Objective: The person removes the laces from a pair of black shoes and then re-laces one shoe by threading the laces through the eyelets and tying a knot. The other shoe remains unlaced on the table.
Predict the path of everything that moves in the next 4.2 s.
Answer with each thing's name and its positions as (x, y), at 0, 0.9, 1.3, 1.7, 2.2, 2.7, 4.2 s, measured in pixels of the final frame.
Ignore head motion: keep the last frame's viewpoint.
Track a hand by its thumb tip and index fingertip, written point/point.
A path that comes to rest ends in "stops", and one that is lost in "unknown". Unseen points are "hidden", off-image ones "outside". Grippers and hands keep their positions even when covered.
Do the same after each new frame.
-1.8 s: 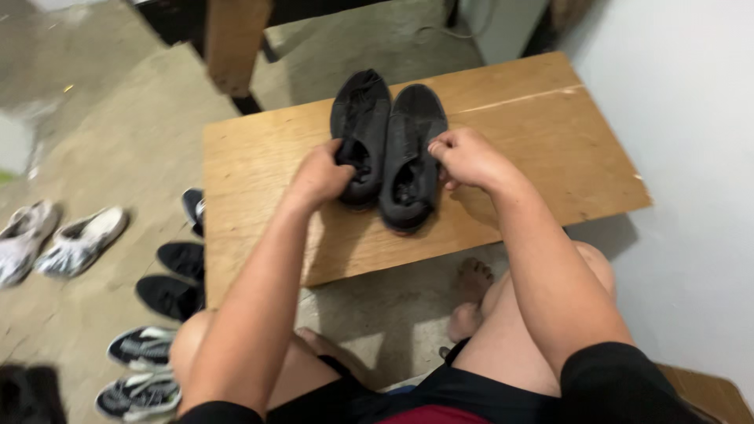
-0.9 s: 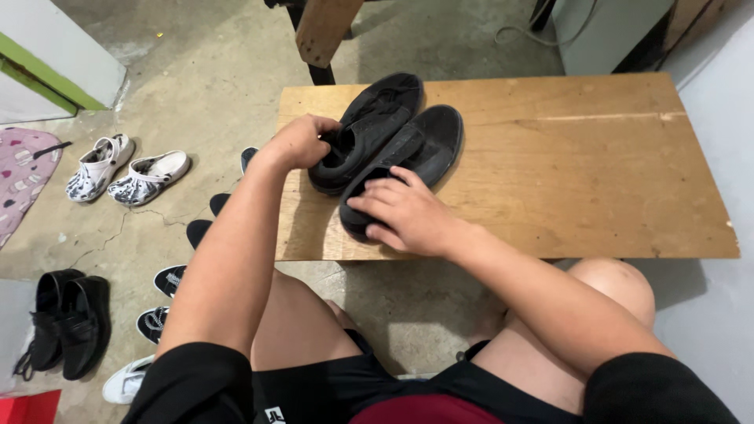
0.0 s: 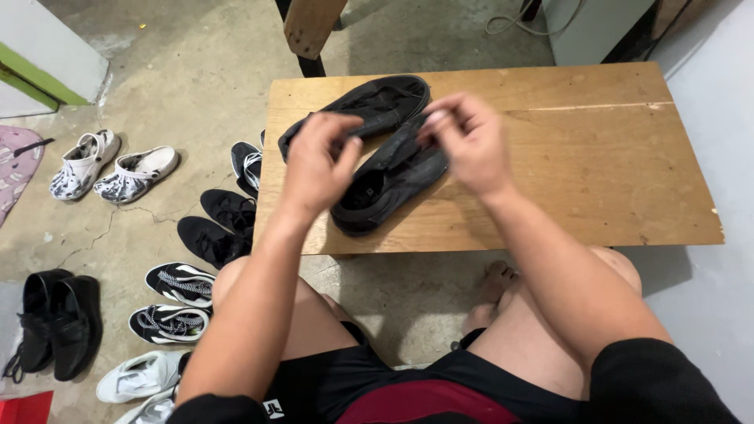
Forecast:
black shoelace: (406, 135) (455, 83) (538, 56) (547, 61) (584, 131) (494, 131) (557, 126)
left hand: (355, 143)/(356, 125) (451, 62)/(452, 65) (433, 83)/(424, 104) (329, 60)/(332, 72) (447, 113)/(444, 108) (368, 124)/(361, 136) (431, 130)/(437, 120)
right hand: (433, 111)/(427, 111) (486, 134)/(481, 101) (638, 35)/(624, 61) outside/(737, 61) (463, 117)/(447, 115) (508, 120)/(504, 135) (436, 127)/(420, 123)

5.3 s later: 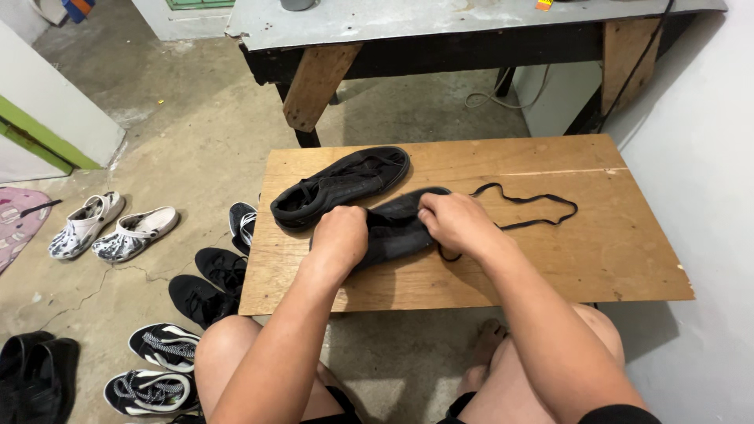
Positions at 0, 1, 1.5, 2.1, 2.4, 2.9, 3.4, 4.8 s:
black canvas shoe: (389, 231) (398, 234) (397, 233) (409, 233) (406, 236) (408, 240) (403, 239) (401, 247)
black shoelace: (524, 203) (522, 203) (522, 202) (500, 233) (527, 212) (529, 206) stops
left hand: (352, 227)/(359, 226) (397, 225)/(386, 215) (397, 209)/(392, 209) (405, 224)/(405, 207) (406, 210)/(400, 213) (414, 224)/(415, 213) (416, 225)/(410, 213) (401, 199)/(399, 202)
right hand: (422, 213)/(425, 213) (438, 229)/(441, 233) (439, 231)/(440, 233) (455, 187)/(447, 185) (441, 193)/(439, 191) (435, 204)/(434, 199) (428, 204)/(426, 200) (403, 195)/(403, 186)

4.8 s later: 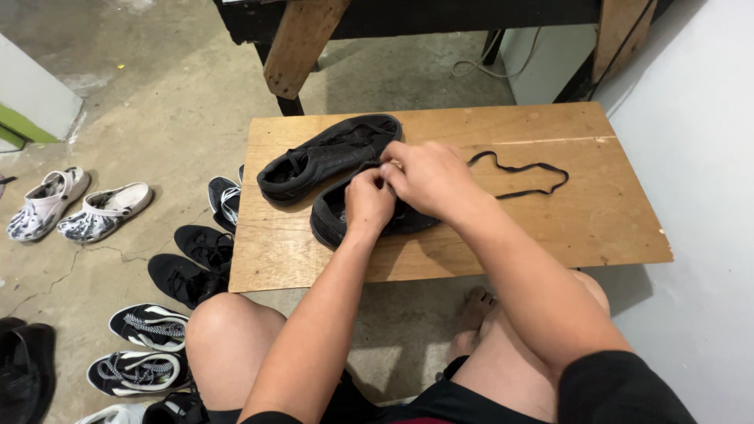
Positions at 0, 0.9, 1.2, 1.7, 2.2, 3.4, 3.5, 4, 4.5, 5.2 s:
black shoelace: (520, 171) (490, 134) (509, 191) (502, 174) (496, 177) (488, 164) (497, 153) stops
right hand: (395, 164)/(394, 155) (550, 105)/(550, 110) (412, 229)/(416, 191) (516, 97)/(532, 105) (477, 143)/(483, 145) (602, 36)/(595, 40) (567, 66)/(559, 67) (479, 181)/(490, 177) (488, 187)/(497, 179) (483, 188)/(494, 184)

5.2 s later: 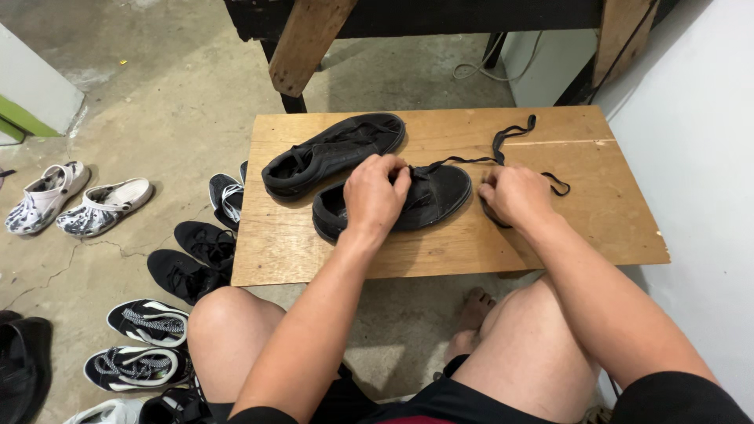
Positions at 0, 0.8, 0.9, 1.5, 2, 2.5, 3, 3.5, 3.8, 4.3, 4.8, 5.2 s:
black canvas shoe: (406, 200) (408, 203) (408, 203) (404, 206) (386, 200) (391, 212) (392, 212) (393, 212) (394, 213) (399, 205) (389, 206) (398, 203)
black shoelace: (497, 153) (497, 157) (497, 156) (498, 160) (498, 158) (498, 161) (498, 159) (498, 161) (498, 160) (494, 160) (481, 164) (487, 160)
left hand: (406, 169)/(401, 167) (408, 188)/(406, 188) (410, 188)/(407, 188) (416, 188)/(410, 189) (420, 198)/(428, 196) (413, 187)/(421, 190) (414, 197)/(425, 197) (416, 196)/(421, 199) (418, 200)/(419, 204) (395, 170)/(399, 170) (368, 160)/(373, 162) (382, 198)/(379, 195)
right hand: (483, 187)/(494, 183) (453, 187)/(449, 188) (447, 192)/(445, 190) (434, 205)/(435, 200) (436, 204)/(437, 197) (436, 202)/(437, 197) (430, 206)/(433, 201) (430, 206)/(434, 199) (430, 206)/(433, 196) (432, 206)/(430, 196) stops

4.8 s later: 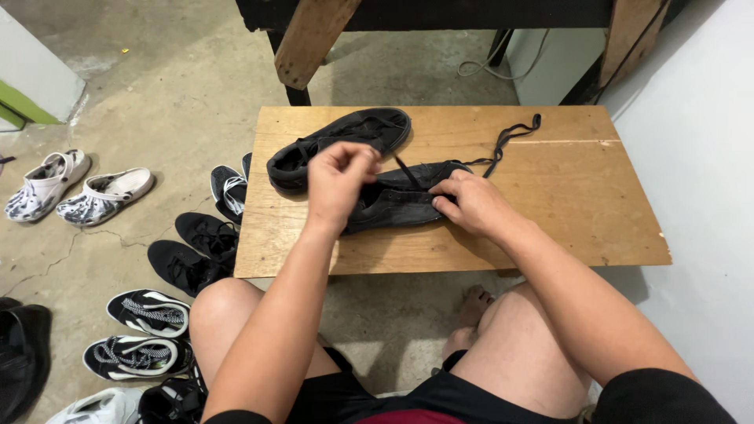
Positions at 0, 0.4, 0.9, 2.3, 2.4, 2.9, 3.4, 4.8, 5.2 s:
black shoelace: (489, 160) (495, 156) (494, 156) (390, 163) (417, 147) (420, 135) (420, 131) stops
left hand: (375, 153)/(380, 155) (388, 191)/(385, 189) (377, 181)/(375, 181) (322, 116)/(324, 127) (353, 143)/(354, 153) (398, 150)/(395, 155) (404, 142)/(400, 148) (400, 140)/(400, 133) (409, 140)/(411, 136)
right hand: (437, 203)/(435, 194) (438, 203)/(430, 192) (437, 202)/(421, 177) (435, 203)/(428, 187) (442, 192)/(442, 181) (423, 173)/(418, 148) (398, 161)/(389, 155) (419, 147)/(409, 141) (421, 144)/(411, 137)

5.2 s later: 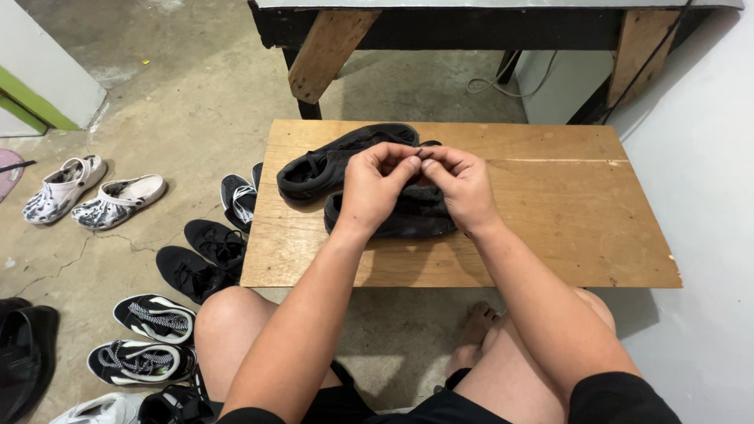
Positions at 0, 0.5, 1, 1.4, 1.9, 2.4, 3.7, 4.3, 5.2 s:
black canvas shoe: (406, 214) (406, 214) (393, 211) (395, 209) (409, 210) (409, 210) (378, 212) (388, 217) (389, 216)
black shoelace: (423, 150) (423, 161) (429, 157) (437, 155) (454, 172) (469, 167) (306, 172) (355, 155) (388, 125)
left hand: (416, 158)/(418, 155) (415, 168)/(412, 168) (367, 128)/(362, 131) (362, 177)/(351, 174) (393, 161)/(395, 178) (384, 150)/(385, 168) (221, 148)/(218, 149) (303, 80)/(299, 124) (342, 88)/(349, 109)
right hand: (428, 162)/(418, 155) (419, 179)/(416, 136) (410, 217)/(420, 175) (427, 192)/(430, 175) (454, 172)/(461, 170) (503, 135)/(494, 154) (435, 174)/(428, 187) (439, 180)/(439, 186) (426, 168)/(424, 168)

